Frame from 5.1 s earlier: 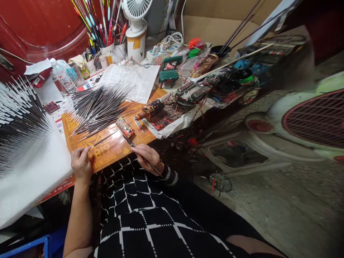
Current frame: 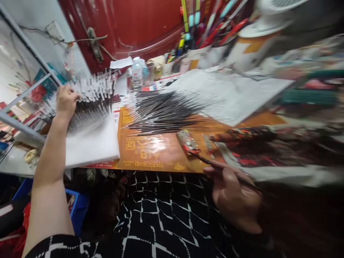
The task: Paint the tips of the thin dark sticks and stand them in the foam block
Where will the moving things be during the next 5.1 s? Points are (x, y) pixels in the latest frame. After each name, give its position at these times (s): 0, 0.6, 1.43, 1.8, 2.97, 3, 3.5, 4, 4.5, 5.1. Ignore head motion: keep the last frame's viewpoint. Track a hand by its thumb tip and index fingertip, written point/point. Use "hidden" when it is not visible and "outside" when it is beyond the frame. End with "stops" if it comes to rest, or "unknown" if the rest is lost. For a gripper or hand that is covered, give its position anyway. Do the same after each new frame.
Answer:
thin paintbrush: (226, 171) hidden hidden outside (168, 170) (167, 171) (162, 169) (161, 169) (161, 169) (195, 172)
thin dark stick with white tip: hidden hidden (143, 130) (162, 138) (163, 141) stops
left hand: (76, 95)/(77, 97) (148, 129)/(146, 126) (136, 134)/(133, 135) (151, 141)/(151, 140) (145, 145)/(145, 143) stops

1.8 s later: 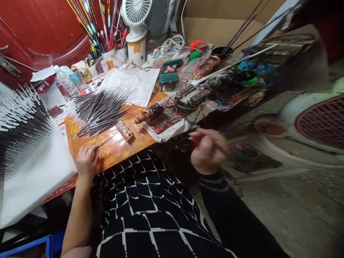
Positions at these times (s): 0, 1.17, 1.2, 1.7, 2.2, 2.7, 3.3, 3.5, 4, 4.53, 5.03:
thin paintbrush: (211, 141) (116, 170) (115, 170) (112, 170) (112, 170) (112, 171) (133, 160) (133, 159) (131, 158) (132, 157) (139, 165)
thin dark stick with white tip: (105, 142) (108, 144) (107, 145) (108, 145) (108, 146) (107, 146) (107, 144) (107, 144) (106, 144) (107, 143) (95, 147)
left hand: (97, 149)/(98, 147) (95, 154)/(96, 152) (95, 155)/(96, 153) (95, 156)/(96, 154) (95, 155)/(96, 154) (95, 155)/(96, 154) (94, 154)/(96, 152) (94, 154)/(95, 152) (94, 154)/(96, 152) (94, 154)/(96, 152) (77, 155)/(81, 153)
right hand: (207, 137)/(196, 131) (118, 170)/(109, 166) (117, 171)/(108, 167) (113, 173)/(104, 167) (112, 173)/(104, 167) (113, 173)/(104, 167) (131, 158)/(126, 151) (131, 157)/(125, 150) (129, 157)/(124, 149) (130, 156)/(125, 147) (134, 161)/(128, 156)

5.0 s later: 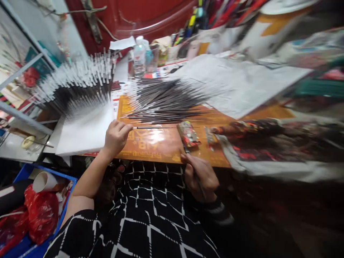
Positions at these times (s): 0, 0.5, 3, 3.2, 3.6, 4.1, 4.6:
thin paintbrush: (195, 172) (191, 173) hidden (197, 177) (230, 160) (207, 139) (207, 141)
thin dark stick with white tip: hidden hidden hidden hidden (170, 131) (168, 128) (157, 127)
paint-splattered small block: (188, 135) (188, 135) (188, 135) (188, 135) (188, 135) (187, 126) (187, 126)
left hand: (129, 128)/(132, 128) (49, 69)/(53, 72) (136, 119)/(137, 122) (140, 119)/(143, 119) (159, 134)/(162, 131) (156, 133)/(157, 127) (140, 132)/(141, 128)

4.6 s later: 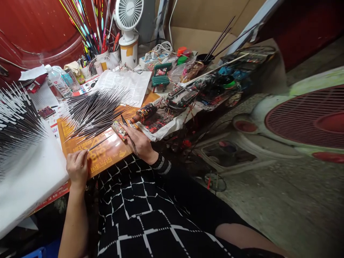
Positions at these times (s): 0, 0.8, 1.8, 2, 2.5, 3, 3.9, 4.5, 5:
thin paintbrush: (131, 138) (129, 159) (129, 158) (129, 158) (129, 157) (129, 158) (109, 171) (109, 172) (116, 181)
thin dark stick with white tip: (99, 143) (101, 144) (102, 144) (102, 144) (102, 144) (102, 143) (103, 146) (103, 146) (83, 151)
left hand: (87, 154)/(88, 150) (88, 155)/(90, 153) (88, 154)/(89, 152) (88, 154)/(90, 152) (88, 154)/(90, 152) (88, 154)/(90, 152) (90, 156)/(91, 155) (90, 157)/(91, 155) (61, 162)/(68, 157)
right hand: (128, 138)/(123, 126) (126, 158)/(120, 151) (126, 157)/(120, 149) (126, 156)/(121, 149) (126, 157)/(120, 150) (126, 156)/(120, 149) (110, 173)/(100, 169) (110, 173)/(100, 169) (113, 177)/(104, 177)

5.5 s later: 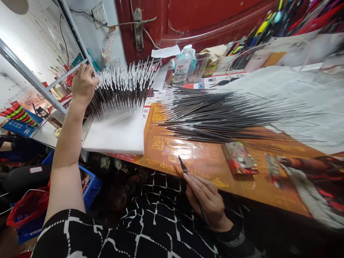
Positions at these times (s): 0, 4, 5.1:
thin dark stick with white tip: hidden (184, 148) (163, 161)
left hand: (99, 76)/(95, 79) (156, 145)/(163, 142) (142, 160)/(147, 156)

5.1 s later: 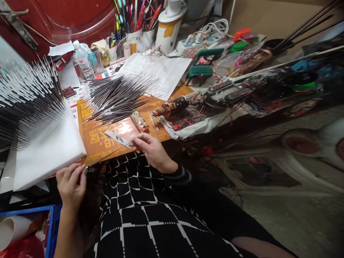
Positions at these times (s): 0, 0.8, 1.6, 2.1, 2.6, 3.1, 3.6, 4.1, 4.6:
thin dark stick with white tip: (100, 160) (99, 176) (89, 172) (89, 172) (88, 172) (92, 176) (92, 176) (91, 174) (93, 177)
left hand: (84, 171)/(84, 165) (121, 153)/(123, 151) (119, 152)/(119, 153) (122, 152)/(120, 156) (121, 153)/(121, 154) (121, 152)/(122, 154) (122, 151)/(122, 154) (123, 152)/(123, 151) (123, 152)/(123, 151)
right hand: (133, 139)/(133, 142) (127, 152)/(126, 150) (129, 156)/(124, 151) stops

